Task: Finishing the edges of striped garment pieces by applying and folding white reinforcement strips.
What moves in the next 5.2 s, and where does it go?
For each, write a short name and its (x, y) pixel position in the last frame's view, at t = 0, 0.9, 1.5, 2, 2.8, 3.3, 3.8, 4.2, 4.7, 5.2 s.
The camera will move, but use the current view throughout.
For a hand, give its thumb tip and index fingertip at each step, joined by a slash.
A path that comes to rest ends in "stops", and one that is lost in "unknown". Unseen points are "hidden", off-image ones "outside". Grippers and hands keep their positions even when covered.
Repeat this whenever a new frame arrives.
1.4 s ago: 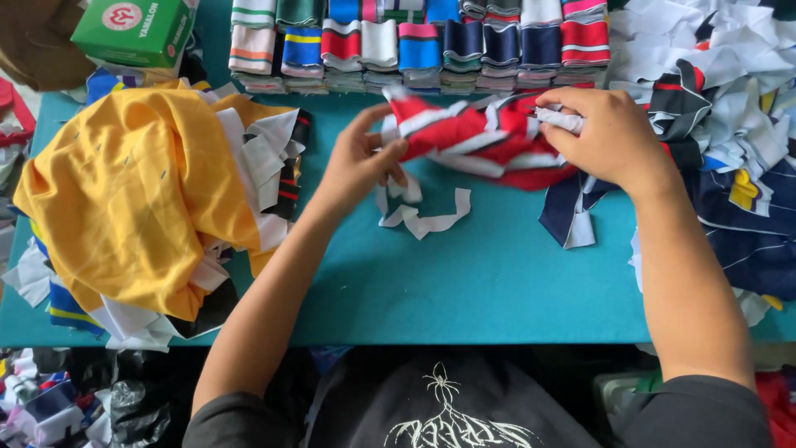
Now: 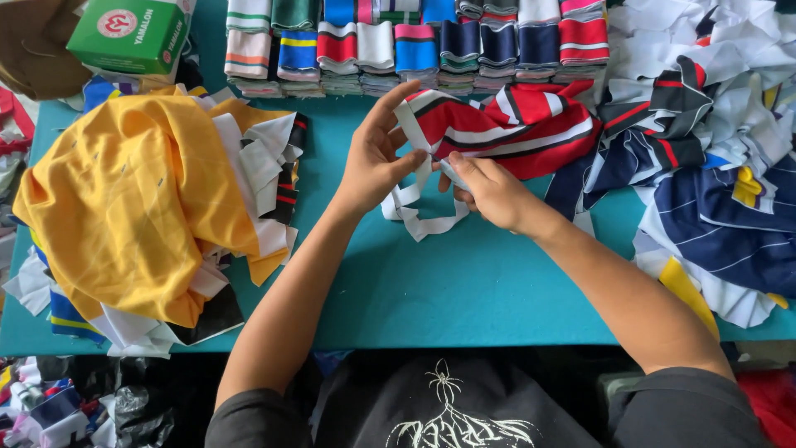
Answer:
left hand: (429, 149)/(416, 88) (440, 151)/(431, 100) (433, 151)/(430, 103) (445, 154)/(436, 106) (443, 158)/(431, 103) (449, 164)/(434, 101) (453, 163)/(431, 89) (456, 171)/(435, 92) (460, 181)/(440, 93) (465, 186)/(448, 96)
right hand: (450, 154)/(434, 187) (456, 142)/(447, 179) (452, 143)/(448, 183) (461, 147)/(447, 181) (460, 145)/(449, 181) (458, 147)/(446, 181) (459, 144)/(455, 183) (462, 146)/(460, 183) stops

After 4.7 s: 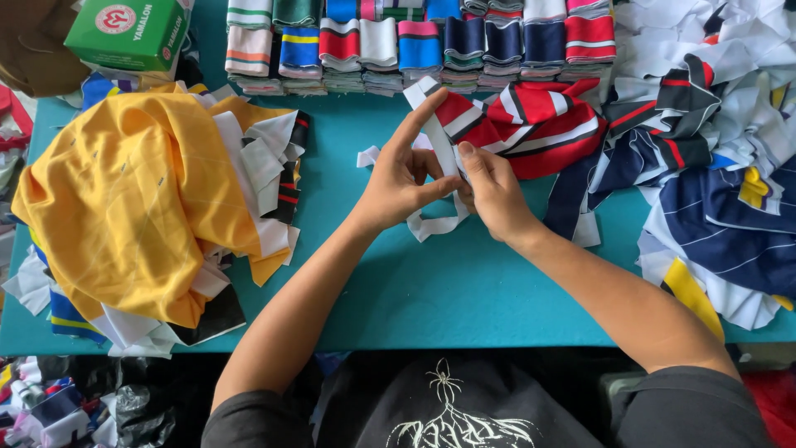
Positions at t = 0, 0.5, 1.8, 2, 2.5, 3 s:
left hand: (463, 180)/(444, 90) (468, 185)/(452, 94) (430, 139)/(432, 102) (438, 149)/(437, 102) (446, 163)/(441, 103) (455, 171)/(451, 110)

